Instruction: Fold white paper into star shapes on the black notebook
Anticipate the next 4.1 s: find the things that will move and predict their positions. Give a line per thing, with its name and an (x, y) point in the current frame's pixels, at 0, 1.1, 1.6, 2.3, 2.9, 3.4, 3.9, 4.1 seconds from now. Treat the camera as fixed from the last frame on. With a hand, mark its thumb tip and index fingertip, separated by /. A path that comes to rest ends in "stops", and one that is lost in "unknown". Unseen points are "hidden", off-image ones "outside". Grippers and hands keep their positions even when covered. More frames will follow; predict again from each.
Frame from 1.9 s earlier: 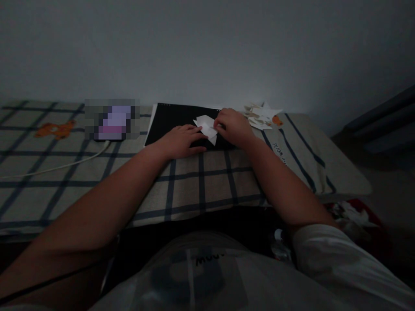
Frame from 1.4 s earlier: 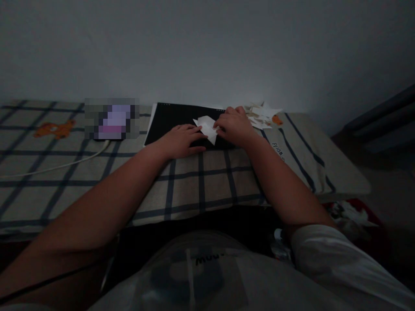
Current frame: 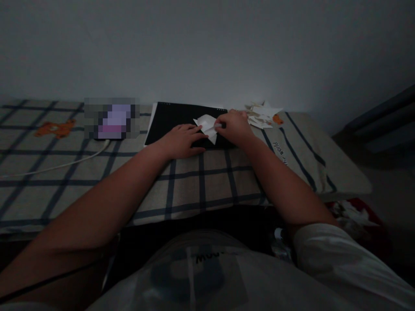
right hand: (217, 127)/(214, 128) (212, 135)/(209, 137) (213, 136)/(211, 139) (212, 136)/(212, 137) (210, 142)/(208, 139) (208, 138)/(207, 135) (216, 122)/(208, 118) (215, 124)/(204, 114)

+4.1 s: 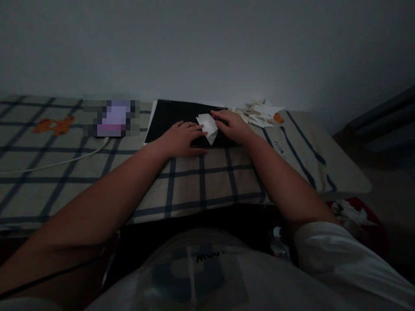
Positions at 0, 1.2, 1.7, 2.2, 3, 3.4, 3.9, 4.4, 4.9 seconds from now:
white folded paper star: (208, 127) (205, 131) (205, 131) (205, 134) (203, 137) (203, 138) (202, 133) (201, 132) (201, 126)
left hand: (206, 151)/(206, 134) (201, 140)/(204, 131) (201, 139)/(203, 136) (203, 138)/(204, 131) (202, 140)/(203, 135) (201, 140)/(203, 134) (200, 134)/(202, 131) stops
right hand: (215, 123)/(205, 112) (207, 137)/(199, 127) (208, 135)/(201, 129) (206, 135)/(202, 136) (205, 132)/(200, 132) (205, 130)/(197, 123) (205, 128)/(199, 126) unknown

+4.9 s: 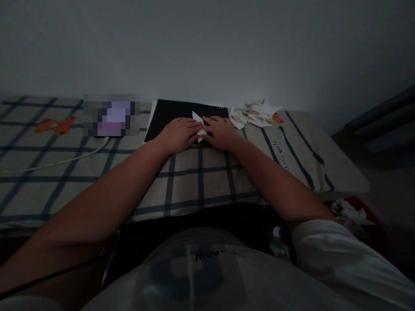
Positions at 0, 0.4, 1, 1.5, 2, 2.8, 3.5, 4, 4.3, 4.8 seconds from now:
white folded paper star: (200, 126) (200, 126) (202, 128) (203, 130) (204, 116) (200, 124) (201, 124) (200, 127) (200, 131) (202, 131)
left hand: (199, 135)/(204, 130) (199, 138)/(203, 130) (196, 139)/(202, 133) (196, 141)/(206, 137) (187, 118)/(190, 121) (201, 130)/(198, 125) (198, 130)/(195, 111) (194, 130)/(191, 106) (193, 130)/(196, 125) (195, 132)/(195, 133)
right hand: (200, 134)/(198, 128) (201, 136)/(199, 130) (201, 127)/(204, 128) (207, 130)/(205, 127) (209, 114)/(209, 116) (201, 125)/(207, 126) (202, 123)/(208, 124) (207, 124)/(213, 131) (208, 132)/(214, 136) (214, 130)/(209, 132)

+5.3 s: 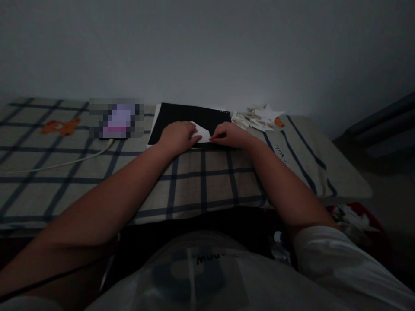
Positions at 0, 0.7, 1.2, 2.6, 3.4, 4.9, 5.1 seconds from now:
left hand: (200, 136)/(195, 134) (199, 141)/(201, 134) (200, 144)/(202, 140) (199, 144)/(202, 134) (197, 144)/(202, 136) (199, 144)/(205, 141) (199, 144)/(204, 142)
right hand: (211, 141)/(210, 144) (207, 147)/(202, 144) (205, 150)/(202, 149) (204, 146)/(202, 150) (216, 136)/(216, 139) (210, 140)/(204, 142) (208, 139)/(204, 141)

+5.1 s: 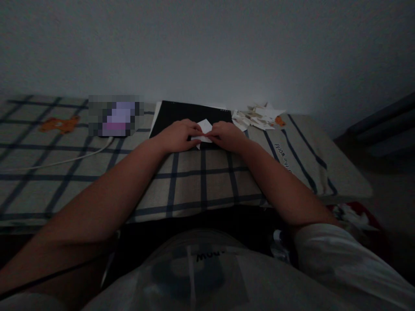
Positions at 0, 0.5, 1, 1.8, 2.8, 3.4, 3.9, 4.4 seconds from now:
left hand: (199, 143)/(204, 140) (199, 142)/(203, 139) (200, 143)/(204, 140) (201, 143)/(205, 138) (195, 136)/(201, 135) (199, 140)/(203, 133) stops
right hand: (209, 137)/(205, 139) (214, 143)/(213, 146) (212, 141)/(210, 144) (214, 136)/(206, 135) (216, 141)/(206, 136) (208, 139)/(206, 143) (209, 139)/(208, 140) (215, 134)/(216, 137)

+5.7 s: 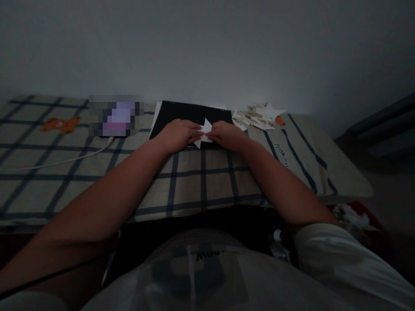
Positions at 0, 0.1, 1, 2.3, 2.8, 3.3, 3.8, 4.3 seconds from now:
white folded paper star: (205, 132) (205, 132) (206, 132) (207, 133) (208, 119) (203, 121) (254, 89) (260, 109)
left hand: (201, 137)/(203, 137) (201, 136)/(203, 137) (200, 136)/(201, 136) (200, 137)/(200, 138) (200, 133)/(204, 126) (195, 122)/(198, 121) (195, 130)/(200, 114) (198, 136)/(203, 125)
right hand: (209, 137)/(207, 141) (209, 137)/(208, 140) (215, 144)/(214, 147) (213, 130)/(211, 128) (215, 122)/(220, 120) (213, 120)/(209, 122) (264, 97)/(257, 98) (264, 112)/(261, 115)

